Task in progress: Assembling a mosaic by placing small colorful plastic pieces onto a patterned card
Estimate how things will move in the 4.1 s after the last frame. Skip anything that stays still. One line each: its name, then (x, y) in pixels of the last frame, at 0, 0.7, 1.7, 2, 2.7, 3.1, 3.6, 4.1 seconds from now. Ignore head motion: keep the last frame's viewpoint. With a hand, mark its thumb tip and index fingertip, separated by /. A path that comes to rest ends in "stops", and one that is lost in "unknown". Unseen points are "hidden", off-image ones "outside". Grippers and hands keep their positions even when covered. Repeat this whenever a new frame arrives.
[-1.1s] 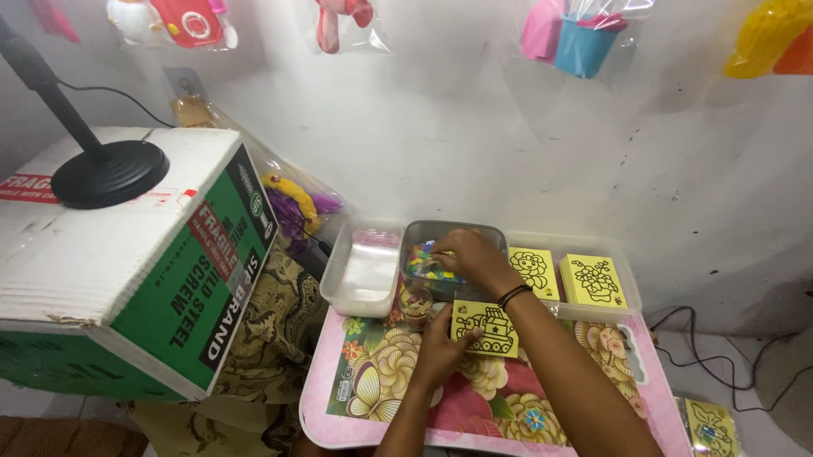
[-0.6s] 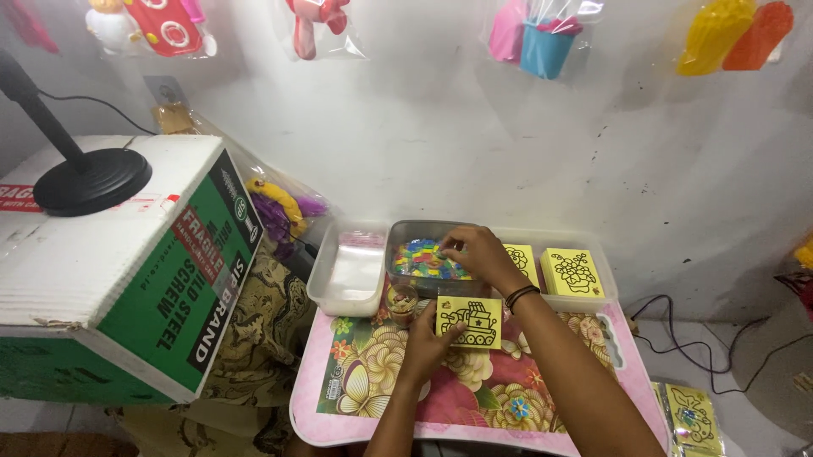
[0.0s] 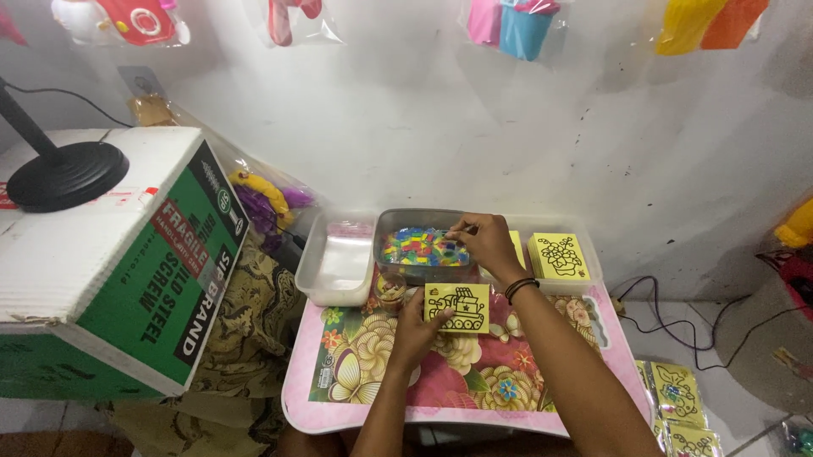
yellow tank picture card in a clear plastic sleeve: (457, 308) (456, 310) (457, 309) (459, 312) (458, 328) (458, 333) (461, 334) (463, 341)
small bunch of colorful plastic pieces: (453, 232) (555, 268) (504, 301) (480, 309) (463, 313) (463, 322) stops
left hand: (453, 310)/(446, 294) (453, 312)/(446, 294) (454, 312)/(446, 292) (457, 317)/(449, 301) (469, 334)/(464, 319) (465, 333)/(458, 327) (467, 335)/(462, 323) (470, 337)/(464, 328)
right hand: (450, 234)/(450, 233) (545, 271)/(547, 262) (518, 302)/(516, 293) (499, 309)/(504, 306) (485, 301)/(499, 308) (480, 311)/(490, 294) (468, 324)/(476, 318) (469, 329)/(472, 325)

